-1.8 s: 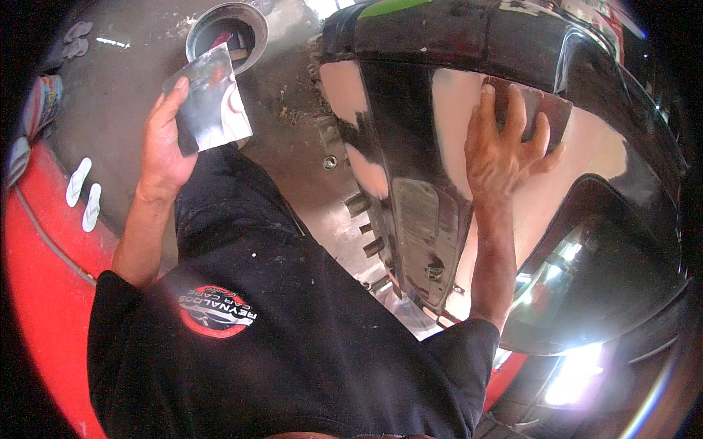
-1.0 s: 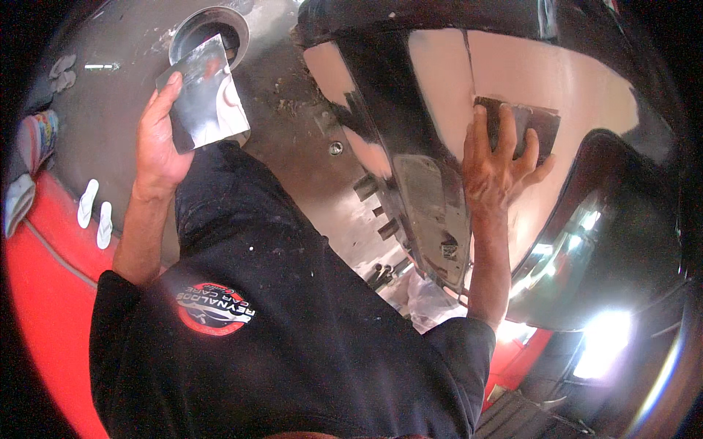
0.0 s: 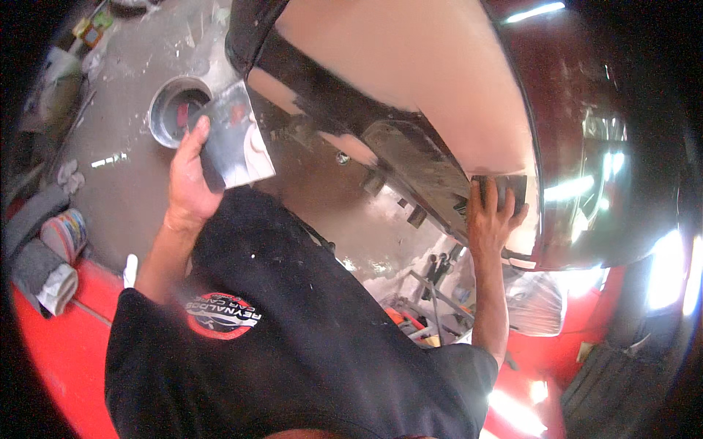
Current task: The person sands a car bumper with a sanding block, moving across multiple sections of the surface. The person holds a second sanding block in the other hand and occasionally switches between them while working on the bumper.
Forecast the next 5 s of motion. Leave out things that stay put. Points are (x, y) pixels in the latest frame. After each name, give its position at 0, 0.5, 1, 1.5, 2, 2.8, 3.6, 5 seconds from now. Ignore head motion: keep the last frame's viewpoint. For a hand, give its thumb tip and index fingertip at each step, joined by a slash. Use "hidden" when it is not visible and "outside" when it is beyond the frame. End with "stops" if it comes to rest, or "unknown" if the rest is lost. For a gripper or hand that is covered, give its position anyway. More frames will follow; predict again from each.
shiny metal spreader with black grip: (233, 137) (366, 192) (361, 110) (318, 138) outside hidden hidden hidden
dark metal spreader with black grip: (499, 194) (425, 219) (416, 218) (478, 179) (547, 197) hidden hidden hidden
left hand: (207, 121)/(226, 107) (362, 152)/(378, 145) (357, 89)/(366, 59) (296, 91)/(342, 74) outside unknown
right hand: (477, 199)/(477, 183) (387, 274)/(400, 248) (391, 265)/(396, 224) (429, 218)/(444, 178) (560, 232)/(562, 171) unknown

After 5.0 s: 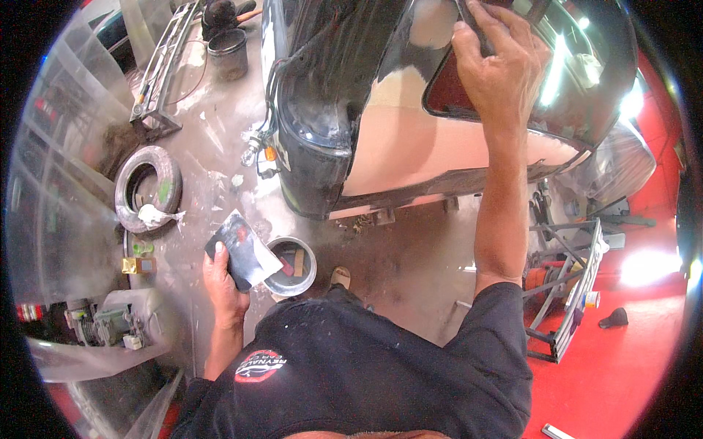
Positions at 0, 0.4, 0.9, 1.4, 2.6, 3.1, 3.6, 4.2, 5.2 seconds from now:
shiny metal spreader with black grip: (244, 251) (280, 231) (324, 233) (288, 225) (271, 233) (315, 229) (282, 198) (285, 229) (295, 230)
dark metal spreader with black grip: (483, 20) (438, 127) (399, 231) (437, 120) (413, 146) (386, 233) (419, 205) (460, 79) (397, 202)
left hand: (218, 244)/(224, 231) (251, 222)/(257, 205) (308, 224)/(314, 201) (266, 215)/(273, 196) (247, 223)/(256, 207) (298, 210)/(310, 196) (257, 198)/(265, 175) (264, 218)/(271, 202) (273, 216)/(283, 203)
right hand: (463, 40)/(468, 13) (405, 169)/(405, 130) (381, 264)/(377, 238) (408, 133)/(416, 102) (382, 165)/(388, 137) (371, 269)/(363, 241) (398, 225)/(403, 191) (429, 86)/(438, 58) (376, 240)/(375, 206)

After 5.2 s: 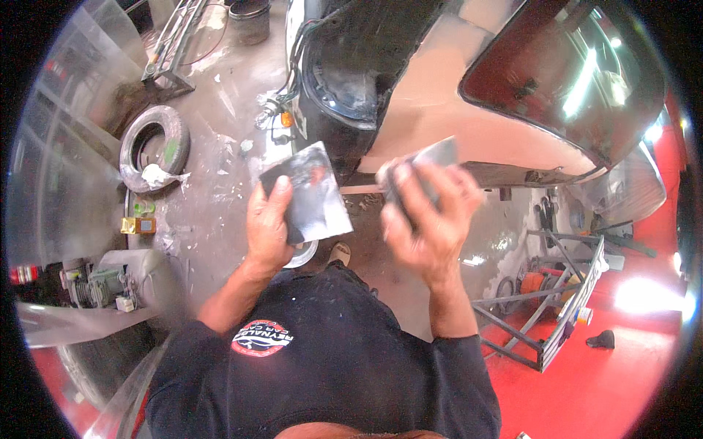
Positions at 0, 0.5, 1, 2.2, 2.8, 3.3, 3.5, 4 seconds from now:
shiny metal spreader with black grip: (306, 194) (342, 201) (314, 188) (303, 186) (293, 201) (297, 194) (296, 190) (301, 177)
dark metal spreader with black grip: (422, 176) (392, 215) (486, 108) (457, 132) (516, 24) (472, 71) (450, 97) (420, 147)
left hand: (284, 176)/(297, 165) (319, 182)/(323, 162) (293, 173)/(303, 155) (280, 171)/(290, 160) (272, 184)/(280, 171) (277, 179)/(288, 167) (275, 175)/(286, 164) (275, 163)/(284, 146)
right hand: (394, 214)/(399, 177) (381, 245)/(380, 216) (456, 112)/(471, 86) (427, 142)/(437, 121) (503, 26)/(515, 3) (434, 72)/(447, 45) (411, 103)/(423, 76) (387, 167)/(395, 139)

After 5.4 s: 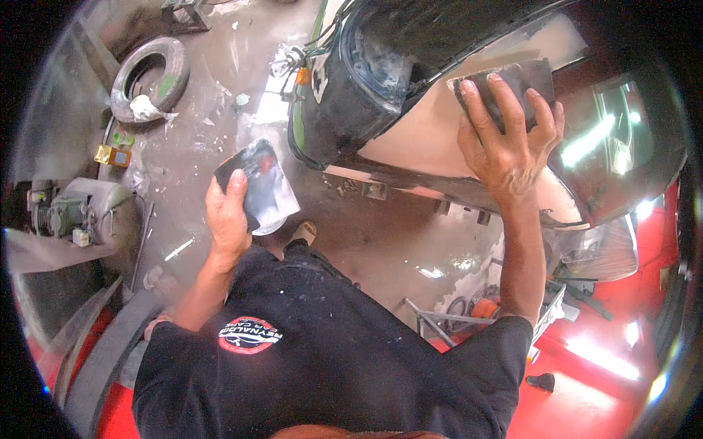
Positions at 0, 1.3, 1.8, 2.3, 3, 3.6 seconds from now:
shiny metal spreader with black grip: (258, 187) (261, 196) (339, 192) (307, 171) (266, 156) (268, 150)
dark metal spreader with black grip: (504, 99) (518, 70) (443, 193) (543, 159) (572, 48) (502, 96)
left hand: (239, 172)/(244, 159) (241, 184)/(245, 171) (320, 178)/(328, 159) (280, 138)/(296, 123) (246, 128)/(263, 119) (251, 121)/(268, 111)
right hand: (477, 118)/(466, 91) (494, 97)/(481, 69) (423, 250)/(422, 227) (504, 166)/(528, 139) (553, 45)/(569, 29) (459, 89)/(480, 65)

